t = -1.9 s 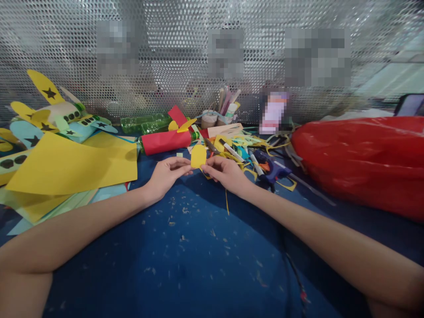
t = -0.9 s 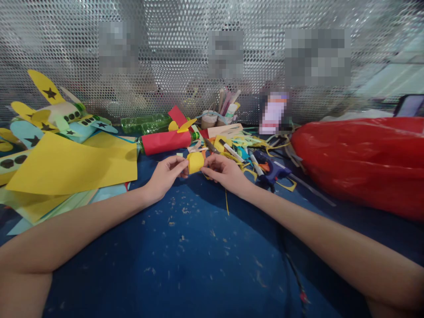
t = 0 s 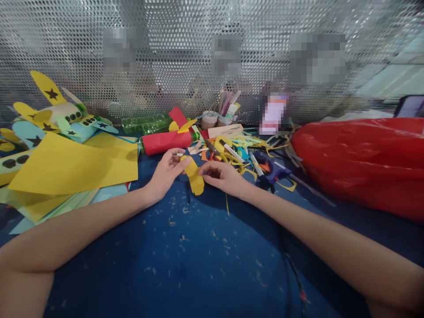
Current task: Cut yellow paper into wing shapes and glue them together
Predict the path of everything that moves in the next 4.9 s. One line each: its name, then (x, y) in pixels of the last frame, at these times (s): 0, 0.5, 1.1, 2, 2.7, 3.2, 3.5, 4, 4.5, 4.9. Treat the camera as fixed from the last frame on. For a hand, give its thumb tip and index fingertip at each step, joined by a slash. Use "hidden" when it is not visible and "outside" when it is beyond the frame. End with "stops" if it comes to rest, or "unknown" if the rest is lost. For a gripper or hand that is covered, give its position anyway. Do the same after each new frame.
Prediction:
small rounded yellow paper wing: (194, 176) (182, 168) (178, 167) (170, 164) stops
long yellow paper strip: (222, 145) (222, 145) (222, 145) (223, 144) (229, 143) (213, 149) (218, 186) (228, 202) (224, 209) (216, 210)
white marker pen: (234, 154) (234, 154) (234, 154) (234, 154) (234, 154) (234, 154) (234, 154) (234, 154) (234, 149) (239, 130)
left hand: (191, 159)/(185, 153) (175, 163)/(181, 158) (190, 176)/(197, 168) (199, 189)/(200, 189) (198, 189)/(200, 188) (196, 184)/(205, 176) (197, 185)/(208, 178) (201, 197)/(210, 191) (203, 199)/(208, 193) (199, 183)/(199, 177)
right hand: (202, 177)/(200, 176) (230, 144)/(230, 139) (232, 149)/(226, 148) (229, 147)/(220, 147) (230, 144)/(232, 139) (225, 150)/(215, 145) (211, 184)/(205, 182) (235, 150)/(234, 147) (239, 152)/(229, 146) (248, 124)/(242, 121)

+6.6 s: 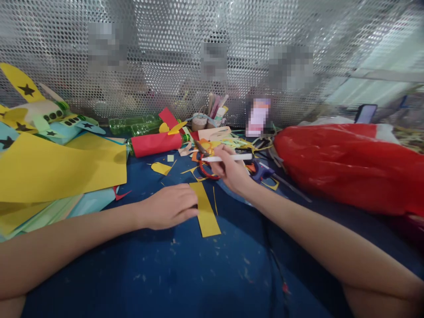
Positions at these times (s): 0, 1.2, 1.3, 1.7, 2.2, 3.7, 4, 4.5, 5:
white marker pen: (227, 158) (211, 182) (210, 182) (208, 184) (209, 185) (218, 180) (218, 179) (220, 172) (213, 178)
left hand: (200, 209)/(192, 211) (208, 229)/(203, 218) (208, 228)/(203, 218) (203, 227)/(204, 218) (205, 227)/(203, 218) (205, 228)/(203, 218) (207, 226)/(203, 218) (194, 186)/(191, 192) (192, 189)/(192, 192)
right hand: (214, 147)/(221, 158) (197, 181)/(207, 182) (196, 183)/(206, 183) (195, 185)/(204, 185) (195, 187)/(204, 187) (205, 179)/(215, 183) (206, 177)/(216, 181) (219, 161)/(221, 169) (211, 166)/(217, 177)

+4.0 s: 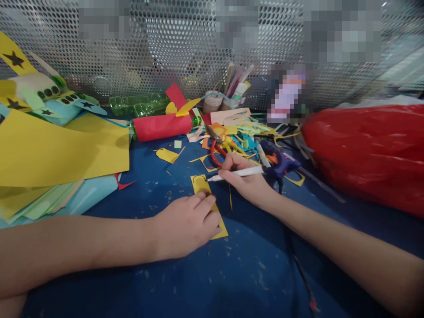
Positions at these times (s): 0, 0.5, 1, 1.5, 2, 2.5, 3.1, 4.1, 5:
long yellow paper strip: (210, 205) (211, 208) (211, 208) (211, 208) (211, 208) (211, 208) (211, 206) (205, 207) (201, 184)
white marker pen: (237, 173) (243, 165) (234, 172) (224, 173) (228, 182) (241, 194) (251, 136) hidden (259, 137)
red and yellow scissors: (219, 144) (219, 144) (219, 144) (219, 144) (219, 144) (219, 144) (219, 144) (247, 142) (243, 151)
left hand: (219, 226)/(213, 214) (205, 179)/(200, 185) (203, 181)/(202, 184) (202, 185)/(204, 179) (199, 189)/(203, 175) (199, 184)/(200, 166) (203, 184)/(203, 169) (203, 195)/(211, 169) (209, 157)/(203, 160)
right hand: (219, 168)/(231, 173) (239, 150)/(240, 159) (228, 155)/(235, 169) (233, 157)/(218, 170) (231, 174)/(211, 184) (241, 185)/(216, 190) (230, 159)/(232, 152) (232, 162)/(236, 157) (242, 169)/(222, 174)

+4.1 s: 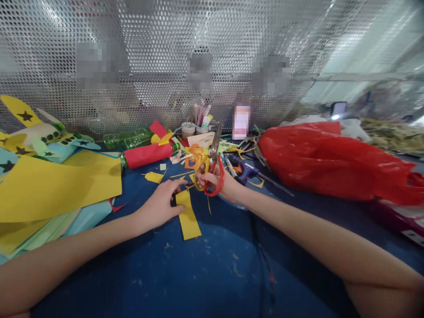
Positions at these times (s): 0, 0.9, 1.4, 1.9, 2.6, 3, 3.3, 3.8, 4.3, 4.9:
long yellow paper strip: (187, 215) (178, 194) (174, 188) stops
red and yellow scissors: (212, 160) (208, 166) (197, 177) stops
left hand: (184, 205)/(188, 183) (180, 174)/(179, 176) (172, 167)/(174, 169) stops
right hand: (198, 176)/(203, 171) (200, 179)/(194, 185) (193, 196)/(192, 195) (189, 198)/(191, 194) (191, 195)/(200, 197) (193, 194)/(204, 200) (194, 196)/(203, 199) (193, 195)/(203, 200) (195, 192)/(207, 203) (194, 188)/(208, 203)

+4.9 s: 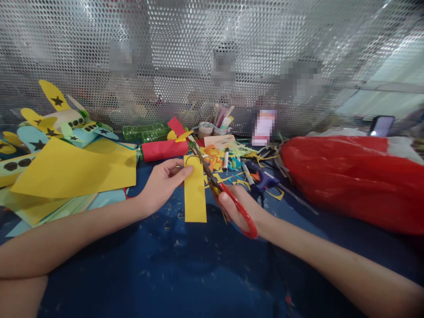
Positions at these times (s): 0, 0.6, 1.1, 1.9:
long yellow paper strip: (195, 189) (187, 185) (189, 185) (178, 179)
left hand: (196, 167)/(192, 169) (192, 165)/(189, 169) (192, 165)/(190, 168) (186, 159)/(185, 167)

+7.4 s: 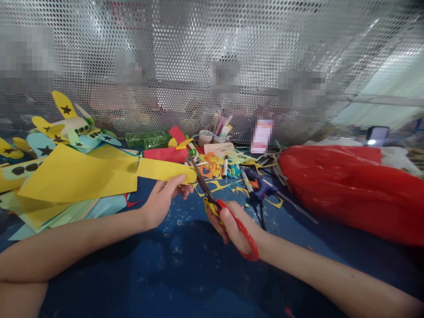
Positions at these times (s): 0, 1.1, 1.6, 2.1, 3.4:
long yellow paper strip: (166, 171) (167, 165) (169, 165) (168, 161) (172, 162)
left hand: (186, 174)/(189, 189) (180, 173)/(183, 179) (180, 171)/(181, 178) (183, 167)/(182, 180) (189, 172)/(184, 188)

